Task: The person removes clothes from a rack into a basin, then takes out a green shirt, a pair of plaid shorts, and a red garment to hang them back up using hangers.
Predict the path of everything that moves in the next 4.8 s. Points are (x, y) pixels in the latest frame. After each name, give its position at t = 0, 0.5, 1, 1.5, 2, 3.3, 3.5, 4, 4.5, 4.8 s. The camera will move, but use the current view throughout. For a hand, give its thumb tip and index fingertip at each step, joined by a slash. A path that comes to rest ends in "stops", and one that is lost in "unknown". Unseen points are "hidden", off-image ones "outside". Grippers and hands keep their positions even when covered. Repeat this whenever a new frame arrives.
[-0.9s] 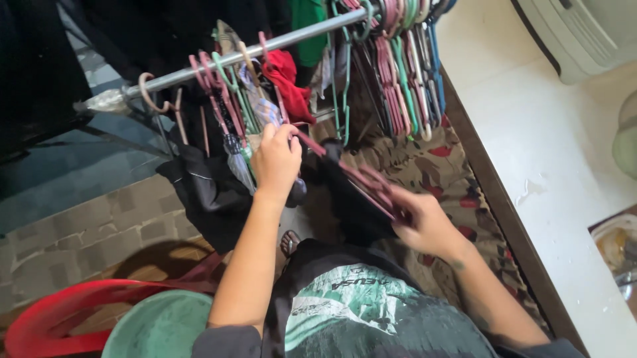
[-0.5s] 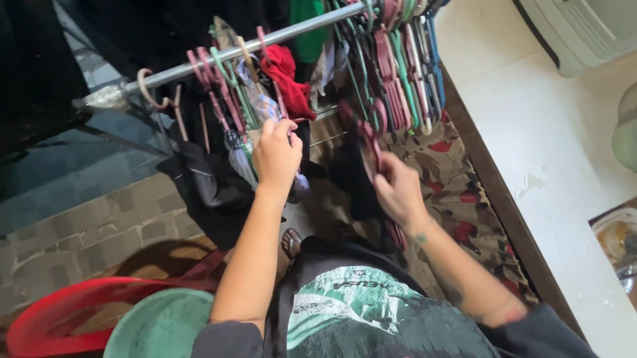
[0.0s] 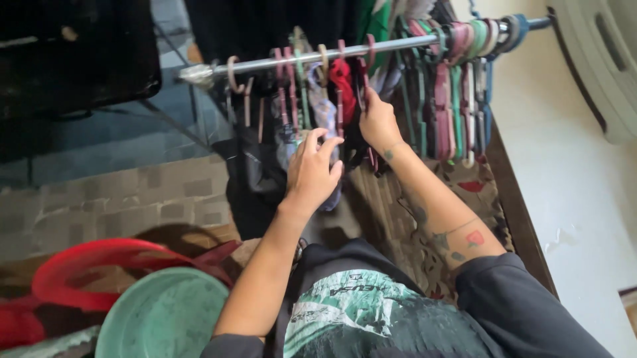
pink hanger with black garment: (367, 114) (376, 123) (367, 112) (381, 128) (382, 141) hidden hidden hidden hidden hidden
bunch of clothes on hangers: (291, 129) (291, 129) (349, 145) (354, 130) (351, 184) (314, 218) (319, 215) stops
left hand: (338, 163)/(339, 141) (302, 156)/(300, 142) (295, 173)/(279, 151) (300, 183)/(278, 157) (295, 186)/(270, 165) (311, 179)/(294, 166) (312, 180)/(296, 169) stops
right hand: (368, 106)/(365, 87) (350, 120)/(384, 87) (344, 119)/(362, 95) (347, 125)/(366, 94) (360, 156)/(392, 105) (321, 203)/(353, 161) stops

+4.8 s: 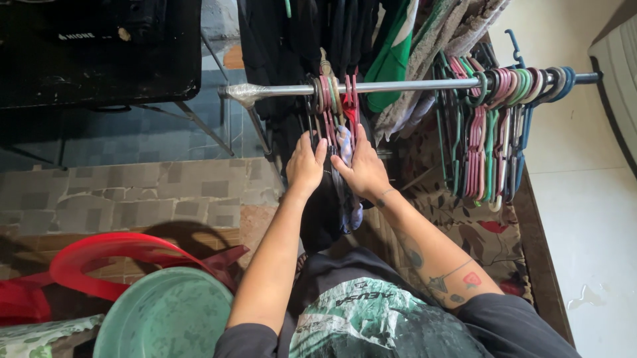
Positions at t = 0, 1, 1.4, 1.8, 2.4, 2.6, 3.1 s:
bunch of clothes on hangers: (337, 149) (339, 151) (340, 145) (339, 145) (347, 153) (356, 168) (370, 184)
left hand: (324, 141)/(311, 132) (330, 137)/(311, 116) (340, 133)/(323, 124) (336, 131)/(326, 128) (346, 141)/(349, 131) (358, 157)/(356, 151) (387, 173)/(371, 153)
right hand: (332, 160)/(364, 124) (319, 175)/(369, 132) (315, 173)/(368, 131) (322, 172)/(365, 127) (343, 173)/(369, 135) (352, 191)/(379, 154) (373, 215)/(400, 182)

